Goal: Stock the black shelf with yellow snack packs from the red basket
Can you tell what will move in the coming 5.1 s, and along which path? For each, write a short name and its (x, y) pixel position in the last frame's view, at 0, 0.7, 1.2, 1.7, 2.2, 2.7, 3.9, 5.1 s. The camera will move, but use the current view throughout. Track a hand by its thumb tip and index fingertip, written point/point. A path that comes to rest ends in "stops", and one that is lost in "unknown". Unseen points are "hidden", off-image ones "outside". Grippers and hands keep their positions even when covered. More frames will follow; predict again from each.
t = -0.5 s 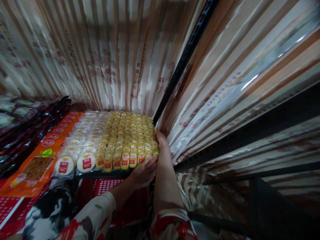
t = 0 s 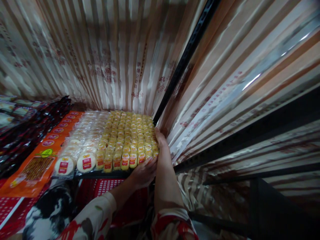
left hand: (155, 177)/(162, 169) (155, 177)/(163, 169) (155, 176)/(162, 168) (155, 176)/(160, 167) (156, 177)/(160, 169) (155, 178)/(159, 168) (120, 185)/(125, 176) (57, 170)/(59, 158)

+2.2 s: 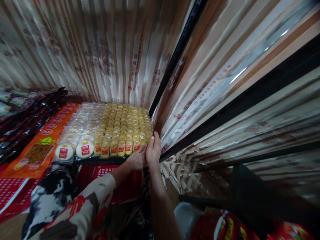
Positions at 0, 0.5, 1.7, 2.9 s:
left hand: (149, 161)/(153, 155) (149, 162)/(153, 153) (117, 167)/(121, 159) (58, 154)/(60, 144)
right hand: (153, 138)/(155, 132) (150, 158)/(151, 150) (132, 166)/(133, 156) (74, 161)/(74, 148)

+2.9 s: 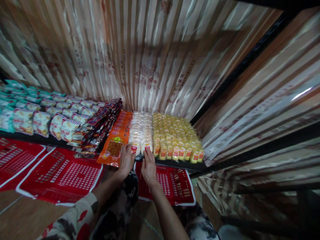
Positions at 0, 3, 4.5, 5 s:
right hand: (145, 160)/(143, 150) (30, 208)/(44, 192) (54, 137)/(60, 128) (57, 137)/(60, 128)

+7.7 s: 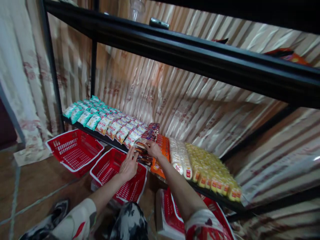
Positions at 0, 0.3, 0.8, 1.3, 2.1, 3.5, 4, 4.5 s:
left hand: (135, 163)/(138, 153) (144, 161)/(145, 151) (145, 151)/(147, 141) (147, 153)/(147, 144) (159, 161)/(163, 154) (166, 164)/(166, 160) stops
right hand: (147, 146)/(145, 145) (153, 148)/(150, 146) (156, 134)/(155, 134) (154, 132)/(156, 133) (168, 153)/(165, 150) (169, 172)/(165, 169) (169, 173)/(165, 172) (169, 173)/(165, 173)

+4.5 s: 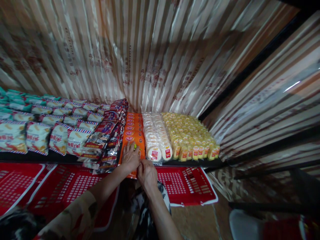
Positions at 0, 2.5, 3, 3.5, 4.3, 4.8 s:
orange snack pack: (134, 141) (133, 148) stops
left hand: (139, 152)/(139, 147) (152, 139)/(147, 131) (153, 138)/(148, 131) stops
right hand: (142, 164)/(138, 164) (143, 124)/(143, 125) (141, 119)/(139, 116) (142, 119)/(142, 118) (142, 120)/(142, 122) (143, 126)/(146, 127)

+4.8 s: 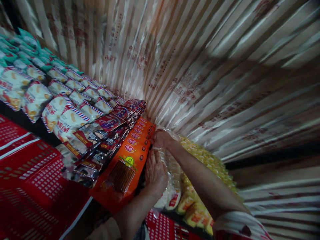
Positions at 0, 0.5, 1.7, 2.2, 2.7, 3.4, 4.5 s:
left hand: (160, 163)/(156, 151) (160, 163)/(155, 150) (156, 190)/(147, 171) (157, 189)/(150, 170) (156, 190)/(150, 170) (156, 192)/(151, 170) (157, 187)/(150, 168)

